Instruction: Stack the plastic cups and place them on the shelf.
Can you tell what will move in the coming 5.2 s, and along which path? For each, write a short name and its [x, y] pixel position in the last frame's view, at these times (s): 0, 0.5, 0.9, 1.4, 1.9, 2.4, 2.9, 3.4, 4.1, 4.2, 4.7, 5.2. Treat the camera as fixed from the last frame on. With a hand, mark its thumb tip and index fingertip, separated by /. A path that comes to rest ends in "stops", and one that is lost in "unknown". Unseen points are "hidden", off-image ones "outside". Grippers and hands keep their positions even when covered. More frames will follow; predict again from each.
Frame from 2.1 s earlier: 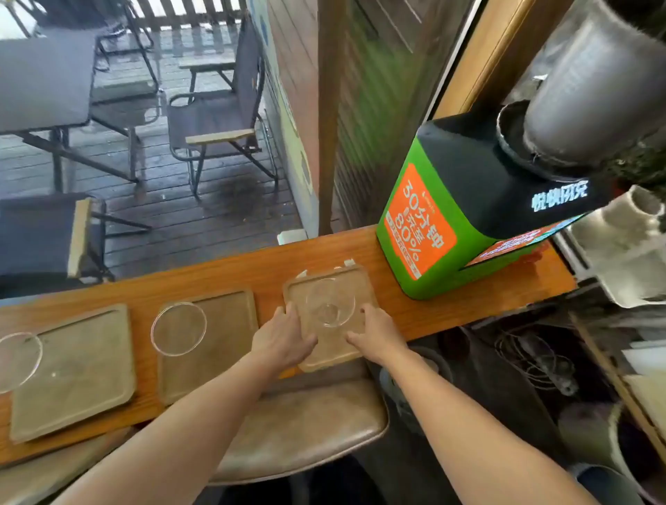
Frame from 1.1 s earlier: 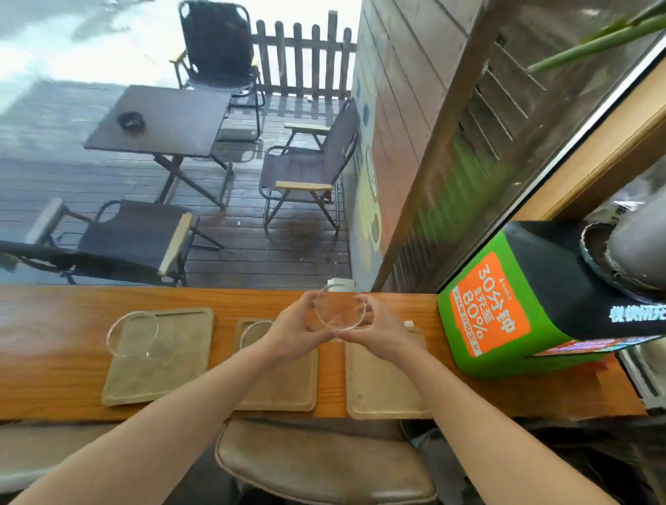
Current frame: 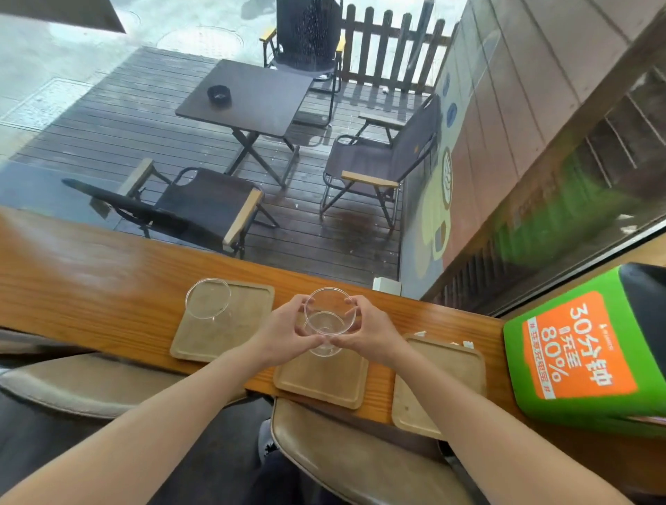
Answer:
clear plastic cup: [329, 314] [323, 331] [323, 337] stops
clear plastic cup: [211, 302] [211, 302] [211, 302] [211, 302] [211, 302] [211, 302] [211, 302] [219, 295] [298, 259] [308, 261] [325, 295] [325, 318]
left hand: [330, 338]/[320, 301] [324, 350]/[317, 316] [318, 355]/[313, 317] [298, 344]/[291, 305] [241, 330]/[238, 326] [195, 336]/[189, 331] [201, 326]/[193, 288] [214, 315]/[211, 283] [293, 280]/[285, 244] [304, 280]/[297, 245] [321, 312]/[311, 281] [323, 342]/[315, 309]
right hand: [324, 340]/[340, 301] [317, 351]/[331, 318] [320, 357]/[329, 323] [339, 343]/[349, 303] [272, 306]/[274, 299] [227, 320]/[238, 296] [217, 322]/[229, 288] [219, 312]/[233, 288] [295, 278]/[313, 250] [305, 279]/[324, 251] [323, 312]/[341, 288] [324, 340]/[336, 312]

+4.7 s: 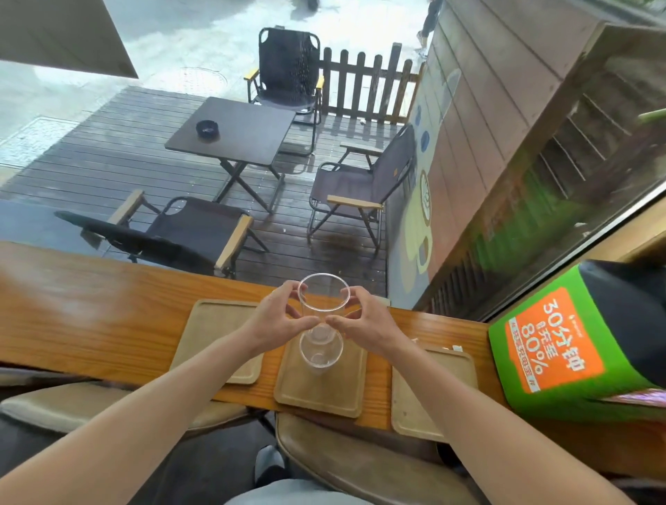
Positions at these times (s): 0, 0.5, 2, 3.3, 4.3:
clear plastic cup: [322, 349] [322, 349] [318, 351] [316, 351] [414, 294]
clear plastic cup: [321, 352] [321, 352] [317, 354] [316, 354] [412, 301]
clear plastic cup: [324, 301] [324, 324] [318, 346] [317, 345] [424, 291]
left hand: [321, 317]/[309, 290] [323, 348]/[314, 317] [319, 367]/[312, 332] [322, 371]/[314, 336] [418, 331]/[413, 289]
right hand: [322, 317]/[337, 295] [324, 345]/[334, 319] [319, 365]/[327, 342] [307, 367]/[317, 337] [418, 320]/[433, 288]

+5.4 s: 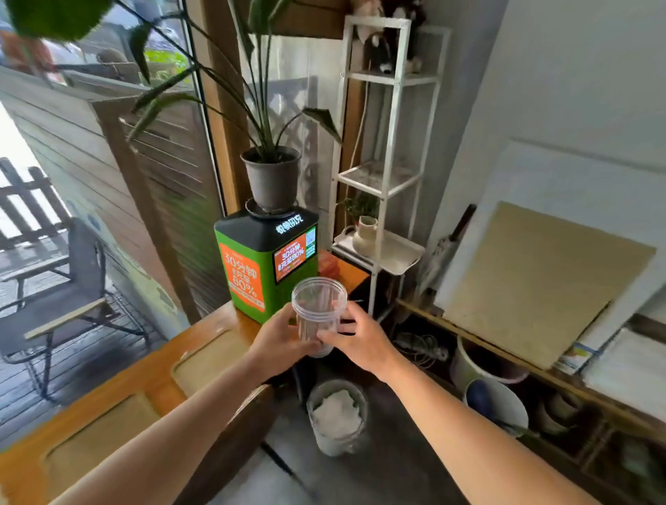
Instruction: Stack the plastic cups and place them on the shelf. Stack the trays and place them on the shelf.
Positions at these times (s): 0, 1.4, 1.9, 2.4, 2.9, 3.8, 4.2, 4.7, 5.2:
clear plastic cup: [318, 313] [475, 230] [457, 204] [453, 187] [439, 188] [404, 230] [401, 234] [402, 235] hidden
clear plastic cup: [318, 320] [469, 240] [452, 214] [447, 196] [434, 197] [402, 236] [400, 240] [402, 236] hidden
clear plastic cup: [318, 307] [471, 231] [454, 207] [449, 190] [434, 193] [401, 236] stops
left hand: [321, 347]/[313, 307] [468, 256]/[461, 231] [451, 229]/[445, 211] [448, 208]/[439, 194] [435, 211]/[426, 197] [403, 246]/[392, 236] [402, 249]/[389, 238] [406, 247]/[400, 244] [394, 237]/[390, 237]
right hand: [316, 333]/[326, 305] [470, 241]/[473, 233] [452, 215]/[457, 206] [449, 196]/[451, 192] [437, 197]/[433, 197] [401, 242]/[402, 237] [400, 248]/[401, 240] [413, 245]/[413, 247] [408, 235]/[404, 234]

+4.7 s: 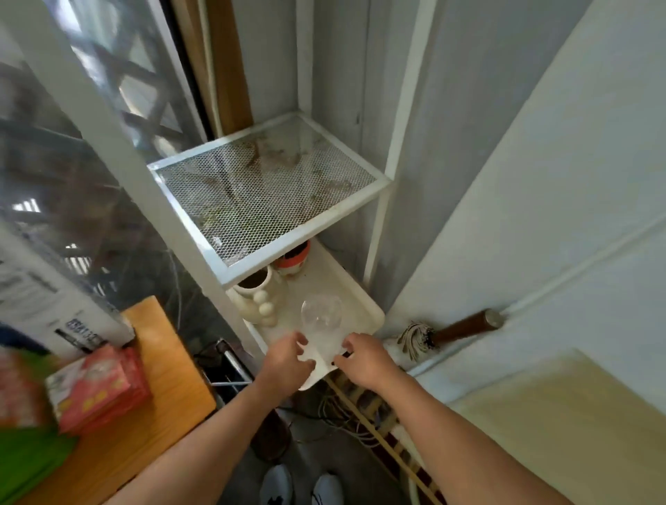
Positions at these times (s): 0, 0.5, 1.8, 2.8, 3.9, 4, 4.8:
left hand: [314, 361]/[306, 345] [196, 446]/[192, 433] unknown
right hand: [331, 355]/[342, 344] [250, 432]/[263, 396] unknown

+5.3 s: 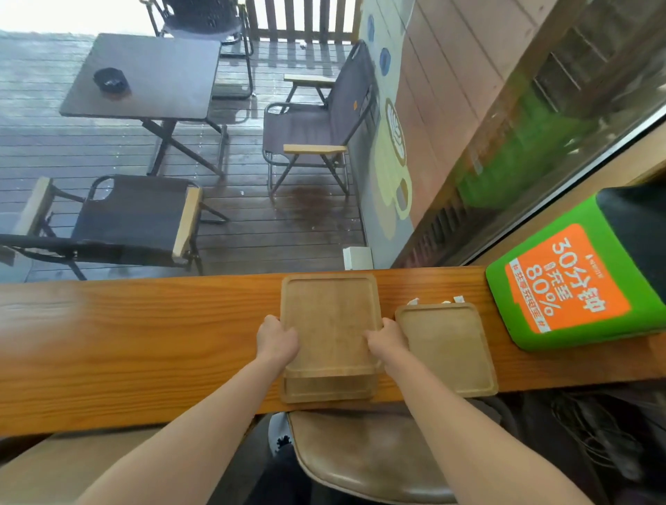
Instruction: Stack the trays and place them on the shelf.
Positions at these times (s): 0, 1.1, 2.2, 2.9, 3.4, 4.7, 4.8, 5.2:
square wooden tray: [330, 325] [326, 349] [328, 352] [296, 342] stops
square wooden tray: [447, 349] [447, 349] [447, 349] [447, 349] [443, 351] [386, 335] [372, 338] [339, 345]
left hand: [289, 329]/[282, 325] [286, 355]/[283, 352] [302, 348]/[285, 330] [424, 351]/[423, 354] [421, 354]/[398, 344] [363, 337]/[344, 330] [347, 340]/[329, 333] [312, 349]/[296, 342]
right hand: [368, 329]/[369, 325] [358, 347]/[373, 340] [375, 355]/[382, 359] [484, 359]/[484, 362] [485, 360]/[492, 357] [421, 342]/[430, 338] [407, 346]/[414, 340] [376, 359]/[387, 348]

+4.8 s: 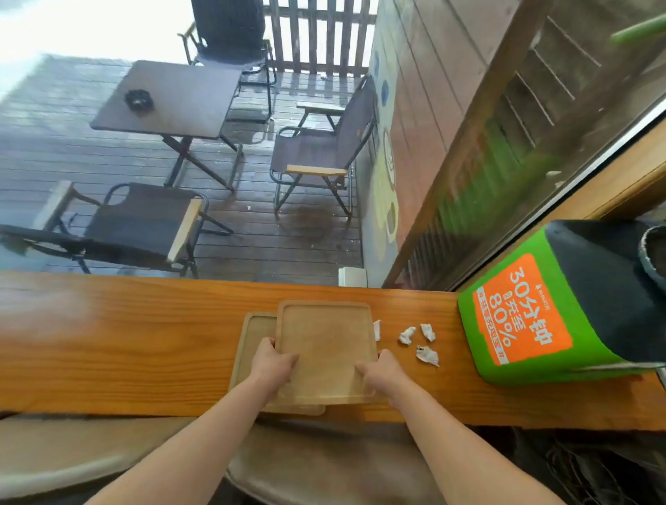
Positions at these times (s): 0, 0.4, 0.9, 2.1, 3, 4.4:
square wooden tray: [255, 349] [255, 349] [255, 349] [289, 364] [289, 367] [335, 319]
square wooden tray: [255, 353] [255, 353] [255, 353] [279, 362] [278, 363] [323, 347]
square wooden tray: [326, 352] [293, 356] [281, 356] [284, 357] [283, 359] [330, 327]
left hand: [297, 351]/[283, 342] [263, 356]/[251, 348] [246, 359]/[242, 353] [241, 370]/[246, 366] [249, 341]/[241, 356] [303, 299]/[299, 309]
right hand: [358, 364]/[369, 359] [326, 374]/[341, 365] [317, 379]/[326, 369] [312, 368]/[335, 361] [315, 353]/[326, 362] [370, 329]/[374, 332]

